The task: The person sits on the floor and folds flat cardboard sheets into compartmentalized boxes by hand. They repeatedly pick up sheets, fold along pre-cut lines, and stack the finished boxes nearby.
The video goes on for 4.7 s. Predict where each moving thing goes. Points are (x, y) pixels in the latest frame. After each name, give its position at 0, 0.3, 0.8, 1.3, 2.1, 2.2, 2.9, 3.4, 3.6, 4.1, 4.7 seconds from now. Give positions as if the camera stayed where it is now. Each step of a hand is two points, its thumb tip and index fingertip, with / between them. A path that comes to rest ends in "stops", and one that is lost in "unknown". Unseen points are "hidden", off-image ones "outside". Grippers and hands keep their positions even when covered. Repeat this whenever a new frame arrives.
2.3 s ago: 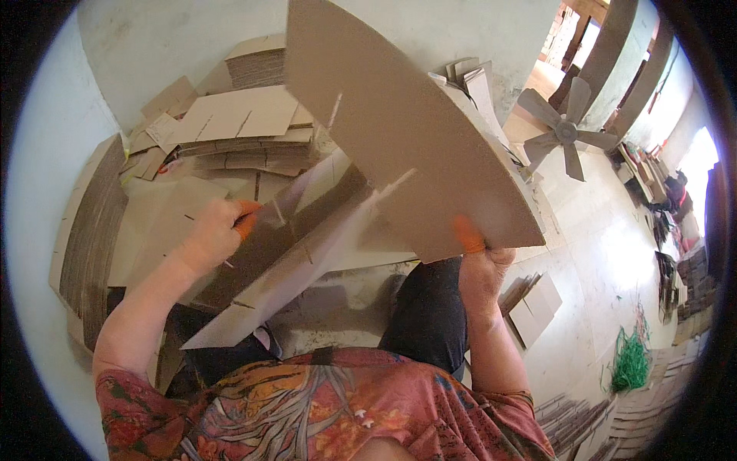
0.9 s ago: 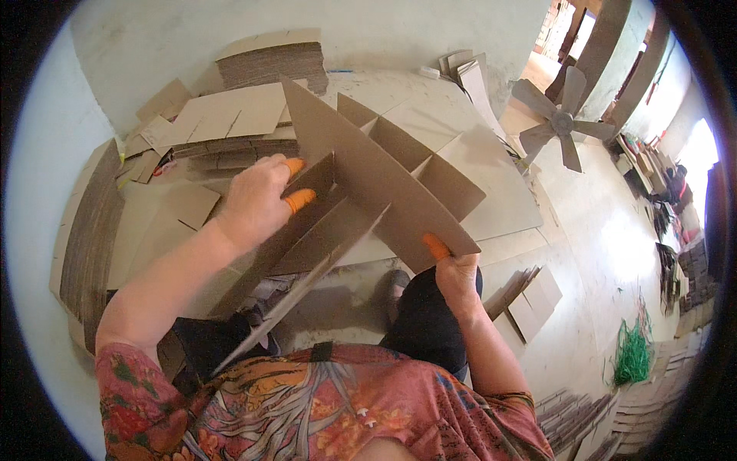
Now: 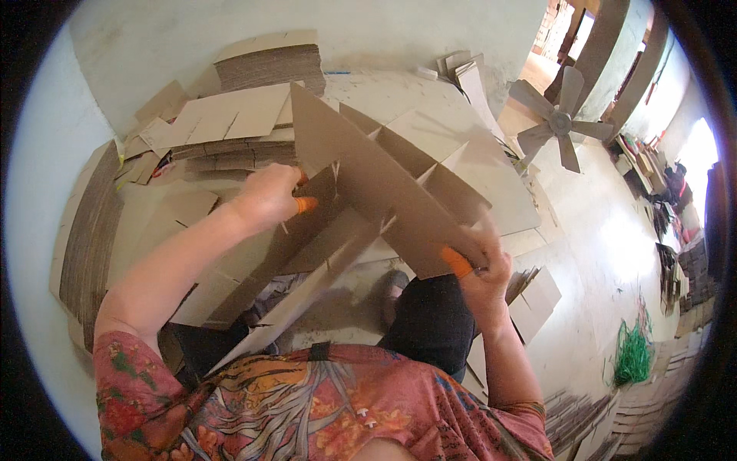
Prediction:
cardboard divider grid: (340, 225) (346, 219) (351, 213) (337, 192) (283, 235) (283, 235) (342, 204) (354, 200) (351, 200) (345, 204) (368, 176)
short slotted cardboard sheet: (380, 190) (374, 188) (371, 198) (368, 176) hidden hidden hidden hidden hidden hidden hidden
short slotted cardboard sheet: (225, 116) (225, 116) (225, 116) (219, 115) (336, 143) (338, 143) (322, 188) (327, 196) (333, 201) (321, 204) (362, 179)
short slotted cardboard sheet: hidden hidden hidden hidden (193, 122) (193, 122) (193, 122) (193, 122) (193, 122) (193, 122) (221, 115)
left hand: (309, 200)/(297, 187) (306, 199)/(299, 191) (306, 182)/(295, 180) (249, 130)/(249, 123) (253, 123)/(248, 106) (255, 125)/(251, 109) (251, 173)/(244, 166) (319, 258)/(315, 250) (317, 257)/(311, 250) (269, 214)/(265, 210) (269, 144)/(258, 116)
right hand: (447, 253)/(468, 212) (456, 249)/(453, 217) (441, 236)/(435, 222) (442, 197)/(448, 177) (445, 218)/(445, 208) (440, 226)/(443, 217) (410, 240)/(409, 233) (406, 264)/(404, 255) (413, 269)/(415, 259) (424, 263)/(407, 222) (439, 226)/(426, 197)

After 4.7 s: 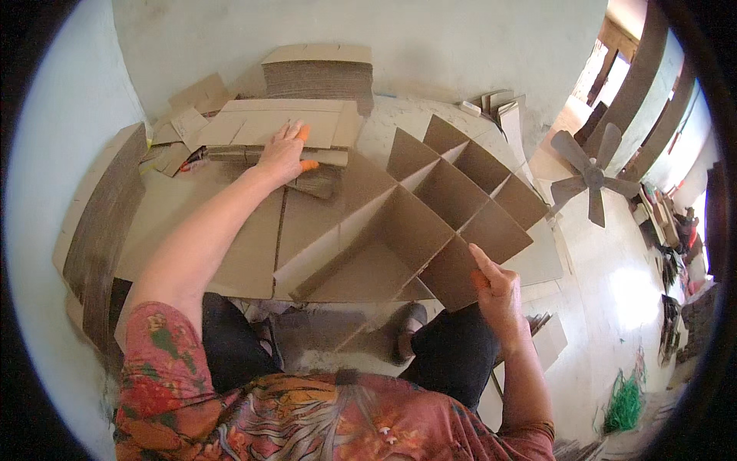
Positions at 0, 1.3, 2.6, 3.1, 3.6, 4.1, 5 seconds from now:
cardboard divider grid: (420, 219) (416, 250) (428, 225) (426, 229) (421, 237) (456, 263) (512, 361)
short slotted cardboard sheet: (271, 124) (215, 392) (383, 270) (374, 280) (381, 287) hidden hidden
left hand: (314, 162)/(305, 130) (247, 297)/(186, 243) (312, 352)/(310, 335) (314, 339)/(314, 326) (296, 316)/(293, 297) (407, 370)/(424, 325) (290, 200)/(289, 175)
right hand: (479, 276)/(472, 247) (347, 369)/(346, 354) (442, 304)/(443, 294) (454, 311)/(468, 274) (450, 310)/(469, 273) (442, 289)/(449, 263) (500, 385)/(509, 381)

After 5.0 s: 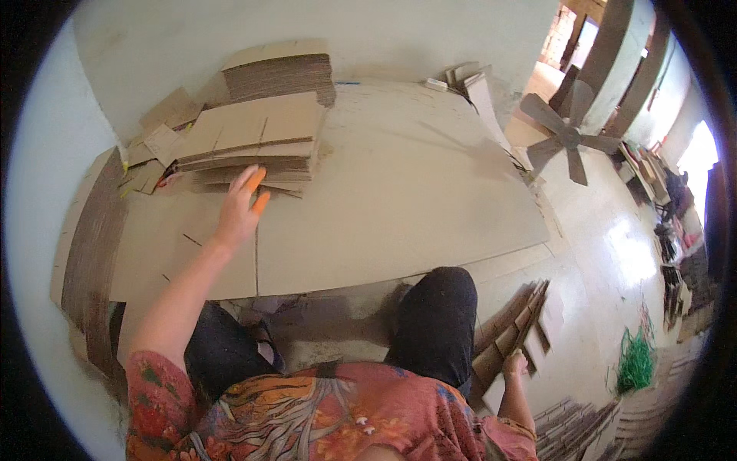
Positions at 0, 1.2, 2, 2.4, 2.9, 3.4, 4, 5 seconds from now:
cardboard divider grid: (516, 332) (529, 320) stops
short slotted cardboard sheet: (250, 127) (282, 177) (284, 221) (281, 214) (291, 233) (271, 213) (326, 231) hidden
long slotted cardboard strip: (161, 265) (161, 265) (167, 295) (211, 334) (254, 327) (232, 334) (279, 323) hidden
long slotted cardboard strip: hidden hidden hidden (151, 262) (172, 274) (170, 303) (232, 287) hidden
short slotted cardboard sheet: hidden (240, 131) (240, 131) (240, 131) (240, 131) (240, 131) (240, 131) (254, 121)
left hand: (265, 195)/(260, 173) (306, 230)/(312, 218) (183, 253)/(180, 254) (267, 267)/(269, 257) (207, 260)/(193, 250) (192, 233)/(186, 226) (268, 217)/(262, 222) (280, 134)/(280, 134)
right hand: (507, 358)/(516, 353) (389, 267)/(373, 258) (359, 287)/(356, 272) (354, 270)/(351, 265) (360, 277)/(360, 274) (366, 281)/(368, 284) (397, 286)/(397, 291) (471, 210)/(490, 197)

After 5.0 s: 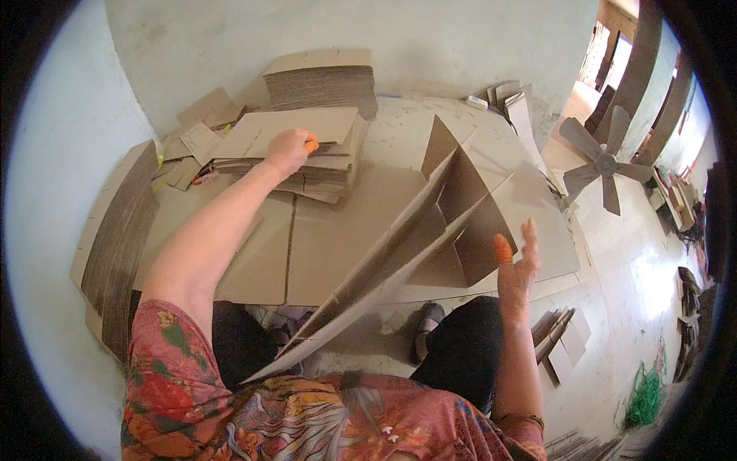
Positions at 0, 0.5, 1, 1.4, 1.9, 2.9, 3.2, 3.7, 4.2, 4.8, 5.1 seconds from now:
cardboard divider grid: (403, 242) (403, 242) (356, 275) (353, 274) (353, 270) (411, 257) (414, 258) (407, 263) (421, 261) (408, 233) (407, 235)
short slotted cardboard sheet: (288, 130) (349, 153) (495, 166) (481, 183) (470, 202) (448, 226) (444, 230) (463, 243) (457, 258) (450, 218) hidden
short slotted cardboard sheet: hidden hidden (285, 140) (285, 140) (285, 140) (285, 140) (285, 140) (285, 140) (285, 140) (280, 135) (342, 147)
left hand: (315, 145)/(314, 145) (359, 185)/(369, 164) (330, 265)/(329, 257) (296, 265)/(299, 257) (292, 255)/(292, 247) (379, 267)/(380, 245) (410, 290)/(406, 270) (364, 229)/(357, 223) (376, 235)/(363, 232) (305, 157)/(303, 153) (355, 166)/(367, 153)
right hand: (502, 236)/(521, 224) (492, 235)/(471, 222) (556, 267)/(557, 248) (539, 278)/(535, 273) (534, 278)/(530, 272) (495, 285)/(495, 275) (488, 292)/(490, 283) (513, 306)/(526, 271) (501, 304)/(496, 267) (501, 259)/(504, 229) (494, 233)/(490, 212)

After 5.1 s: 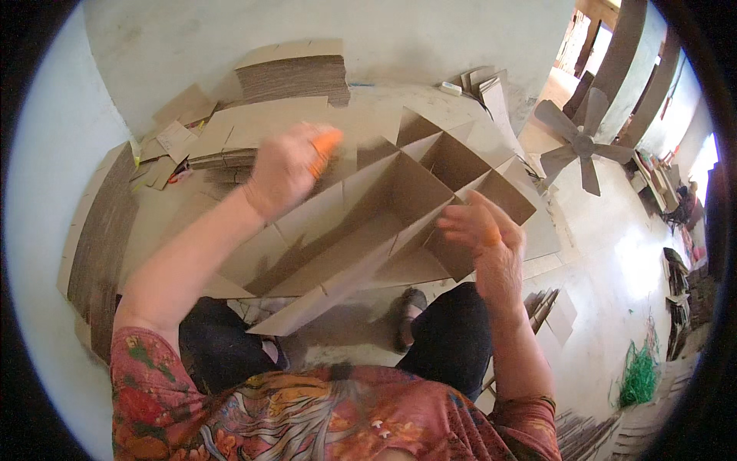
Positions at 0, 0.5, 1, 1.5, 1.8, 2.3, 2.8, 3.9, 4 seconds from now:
cardboard divider grid: (380, 219) (380, 219) (371, 228) (383, 220) (393, 219) (399, 218) (405, 197) (311, 265) (311, 265)
short slotted cardboard sheet: (311, 133) (416, 164) (389, 209) (386, 211) (385, 215) (386, 229) (407, 203) hidden hidden
short slotted cardboard sheet: hidden (225, 136) (225, 136) (225, 136) (225, 136) (225, 136) (256, 124) (365, 139) (376, 136)
left hand: (327, 152)/(338, 139) (314, 126)/(301, 102) (307, 175)/(307, 167) (300, 218)/(300, 200) (314, 222)/(315, 213) (321, 218)/(318, 217) (297, 161)/(290, 129) (345, 241)/(353, 204) (334, 219)/(338, 182)
right hand: (469, 214)/(464, 193) (493, 258)/(496, 253) (449, 288)/(449, 283) (467, 283)/(475, 247) (471, 296)/(466, 261) (464, 311)/(453, 268) (481, 263)/(476, 230) (491, 217)/(489, 202) (503, 222)/(503, 207)

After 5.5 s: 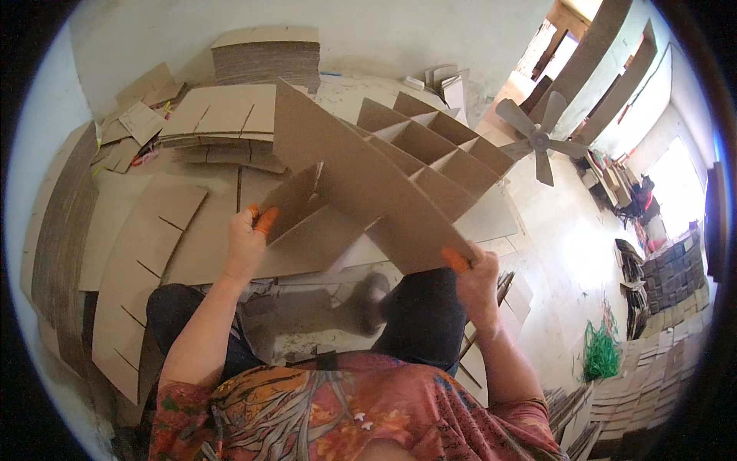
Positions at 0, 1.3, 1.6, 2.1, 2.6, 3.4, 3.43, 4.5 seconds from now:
cardboard divider grid: (386, 179) (391, 194) (388, 193) (427, 219) (591, 254) (481, 338) stops
short slotted cardboard sheet: (368, 184) (342, 211) (348, 222) hidden hidden hidden hidden hidden
left hand: (273, 212)/(274, 212) (282, 232)/(278, 225) (286, 226)/(283, 211) (371, 331)/(380, 296) (319, 313)/(321, 303) (302, 333)/(304, 331) (308, 332)/(310, 329) (395, 316)/(394, 313)
right hand: (447, 250)/(450, 246) (430, 268)/(416, 220) (415, 256)/(427, 209) (420, 271)/(428, 240) (561, 323)/(576, 297) (464, 362)/(484, 368) (467, 365)/(486, 373) (479, 374)/(480, 376)

